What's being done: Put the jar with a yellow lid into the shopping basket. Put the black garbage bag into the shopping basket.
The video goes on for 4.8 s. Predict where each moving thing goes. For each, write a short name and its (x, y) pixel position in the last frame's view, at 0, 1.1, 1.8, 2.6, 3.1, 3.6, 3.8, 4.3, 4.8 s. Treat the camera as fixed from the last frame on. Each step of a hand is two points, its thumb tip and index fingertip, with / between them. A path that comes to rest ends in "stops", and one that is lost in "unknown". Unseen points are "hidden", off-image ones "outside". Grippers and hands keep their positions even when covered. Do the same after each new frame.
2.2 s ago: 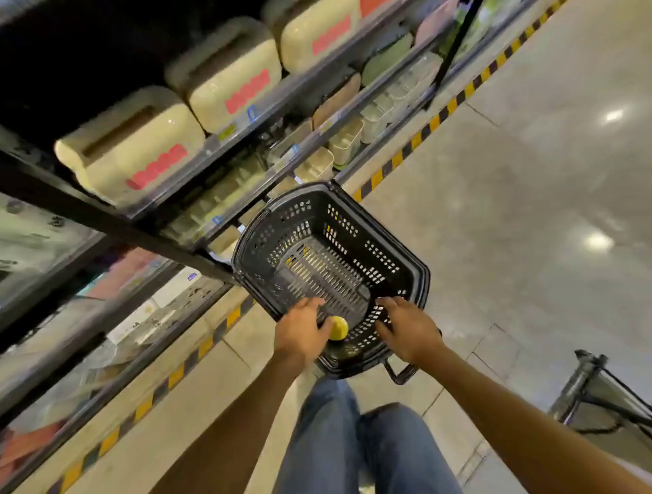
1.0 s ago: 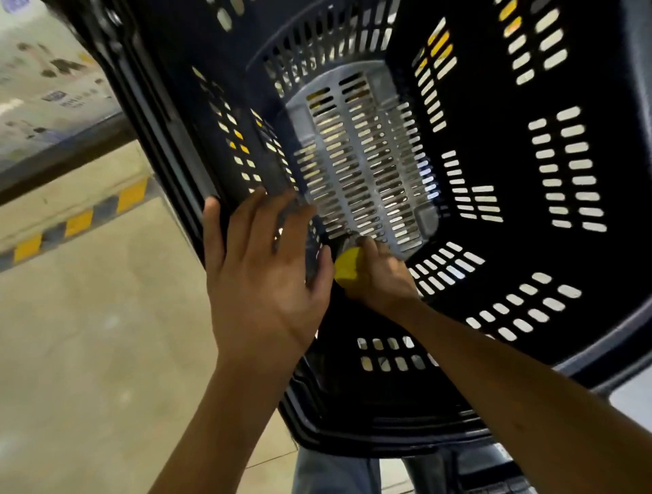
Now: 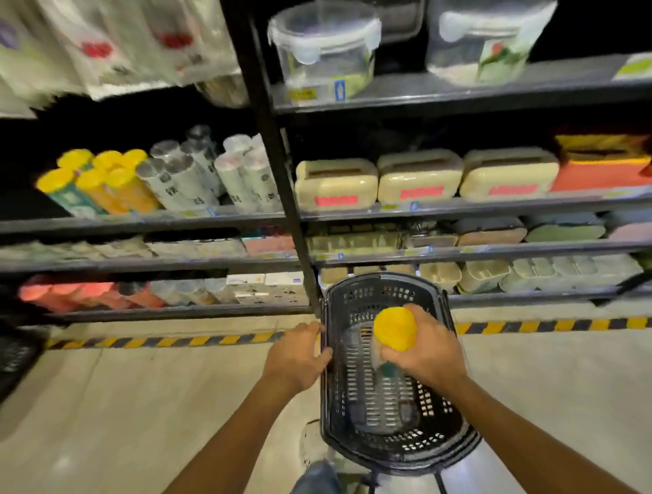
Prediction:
teal jar with a yellow lid: (393, 338) outside outside (50, 120) (75, 143) (79, 148) (70, 144) (2, 123) hidden
left hand: (330, 343)/(324, 322) outside outside (49, 210)/(59, 218) (50, 206)/(65, 207) (55, 208)/(64, 203) (49, 205)/(56, 197) outside outside
right hand: (377, 346)/(400, 308) outside outside/(4, 85) (46, 121)/(75, 103) (72, 139)/(102, 126) (76, 144)/(109, 133) (74, 141)/(100, 129) outside outside

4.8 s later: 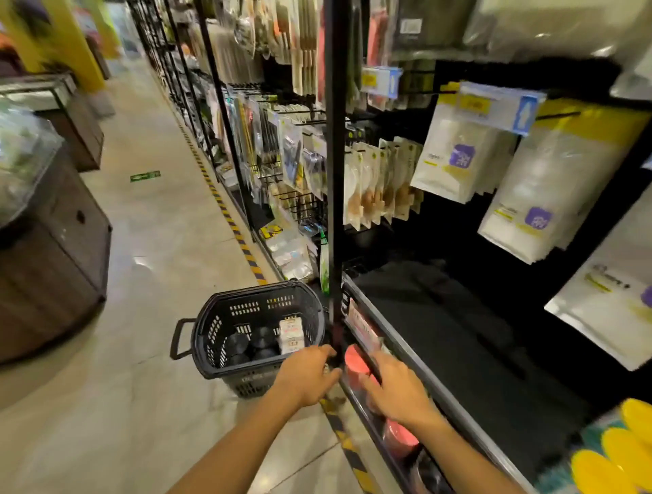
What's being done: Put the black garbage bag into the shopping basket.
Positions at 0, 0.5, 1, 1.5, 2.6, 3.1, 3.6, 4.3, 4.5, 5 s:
black garbage bag roll: (237, 363) (237, 363) (237, 363) (237, 363) (240, 371) (237, 357) (234, 299) (246, 248) (268, 256) (352, 277)
black garbage bag roll: (265, 356) (265, 356) (265, 356) (265, 356) (265, 366) (264, 356) (272, 301) (290, 255) (306, 266) (387, 303)
left hand: (341, 366)/(335, 351) (244, 334)/(242, 330) (236, 306)/(235, 306) (235, 323)/(231, 324) (240, 369)/(236, 369) (237, 354)/(231, 356) (233, 293)/(227, 307) (246, 241)/(247, 256) (266, 250)/(266, 261) (350, 268)/(350, 279)
right hand: (359, 369)/(364, 348) (262, 334)/(271, 325) (255, 299)/(264, 293) (261, 322)/(269, 320) (259, 365)/(269, 360) (260, 352)/(269, 347) (270, 295)/(275, 300) (291, 251)/(291, 262) (308, 263)/(306, 271) (392, 301)/(388, 307)

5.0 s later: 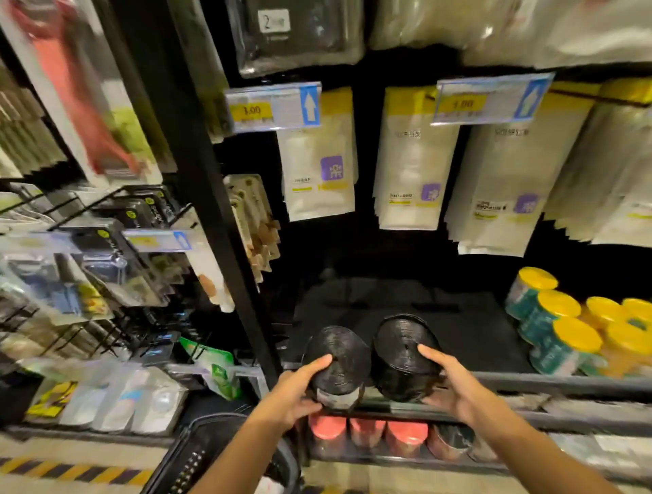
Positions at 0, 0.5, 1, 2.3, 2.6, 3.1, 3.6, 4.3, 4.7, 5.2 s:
black garbage bag roll: (337, 366) (331, 323) (321, 332) stops
black garbage bag roll: (405, 356) (379, 322) (369, 330) stops
left hand: (334, 360)/(330, 368) (330, 310)/(319, 330) (333, 332)/(303, 326) (317, 441)/(295, 438) outside outside outside outside outside outside
right hand: (414, 350)/(409, 359) (385, 318)/(392, 323) (356, 361)/(386, 323) (328, 423)/(317, 409) outside/(267, 488) outside outside outside outside outside/(151, 474)

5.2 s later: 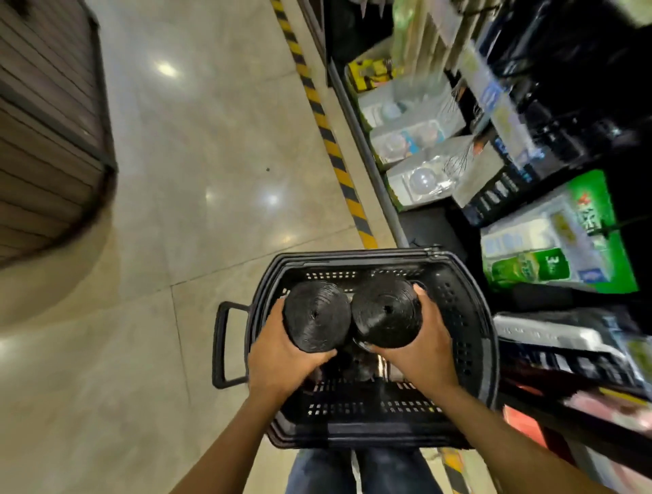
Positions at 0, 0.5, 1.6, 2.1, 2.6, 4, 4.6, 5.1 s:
black garbage bag roll: (317, 316) (335, 364) hidden hidden outside outside stops
black garbage bag roll: (386, 311) (497, 368) hidden hidden outside outside stops
left hand: (343, 351)/(297, 292) (364, 463)/(306, 284) unknown
right hand: (364, 346)/(409, 284) (458, 478)/(560, 300) unknown

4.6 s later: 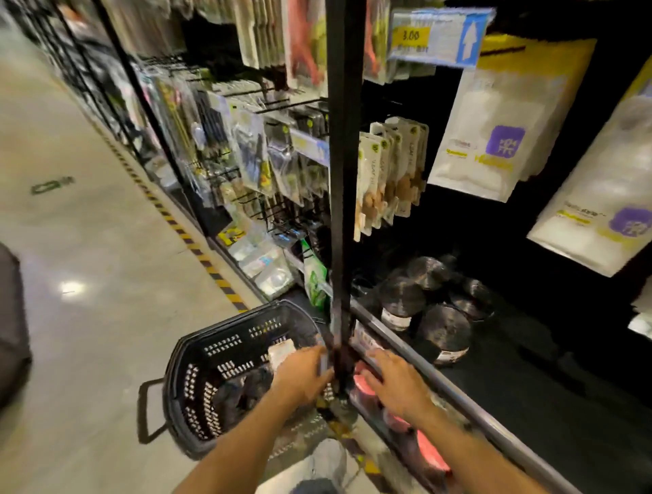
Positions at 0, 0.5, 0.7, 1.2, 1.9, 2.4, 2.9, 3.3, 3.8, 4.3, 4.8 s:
black garbage bag roll: hidden hidden hidden (201, 372) (234, 419) (236, 418) (217, 389) (193, 322) (166, 249) (222, 261) (338, 301)
black garbage bag roll: hidden hidden (264, 407) (264, 407) (260, 412) (265, 413) (251, 386) (240, 325) (233, 264) (299, 286) (421, 343)
left hand: (333, 368)/(324, 358) (237, 398)/(228, 384) (214, 386)/(208, 376) (204, 371)/(198, 366) (250, 420)/(220, 418) (249, 421)/(220, 414) (229, 393)/(200, 385) (207, 328)/(182, 313) (169, 259)/(157, 236) (215, 278)/(218, 229) (335, 323)/(341, 254)
right hand: (361, 366)/(365, 343) (265, 390)/(269, 366) (242, 376)/(247, 358) (233, 368)/(240, 360) (250, 425)/(269, 391) (252, 425)/(269, 391) (232, 393)/(256, 362) (220, 330)/(240, 297) (199, 267)/(227, 229) (233, 281)/(290, 244) (359, 336)/(440, 306)

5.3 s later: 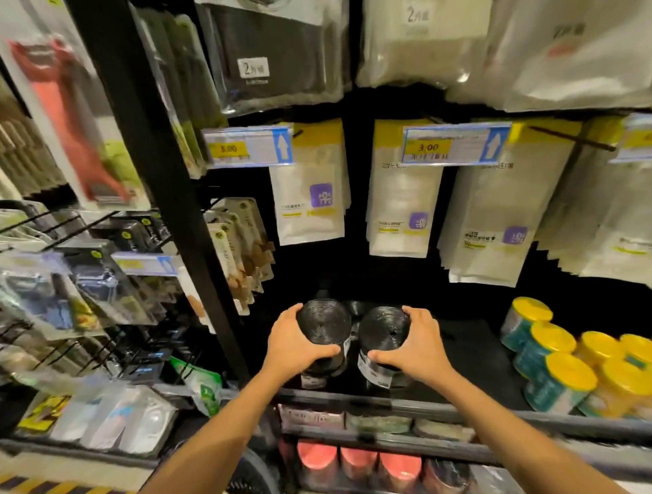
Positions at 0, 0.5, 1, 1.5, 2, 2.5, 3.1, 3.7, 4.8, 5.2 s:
black garbage bag roll: (325, 331) (318, 294) (318, 295) (316, 293) (318, 302) (318, 302) hidden hidden hidden hidden
black garbage bag roll: (384, 342) (364, 315) (361, 319) (357, 312) (350, 307) (350, 307) hidden hidden hidden hidden
left hand: (341, 346)/(301, 301) (331, 300)/(302, 275) (330, 304)/(315, 285) (326, 304)/(317, 284) (288, 429)/(267, 415) outside outside outside outside outside
right hand: (366, 350)/(402, 303) (342, 299)/(374, 273) (340, 303)/(365, 279) (341, 295)/(352, 281) (311, 405)/(301, 382) outside outside outside outside outside

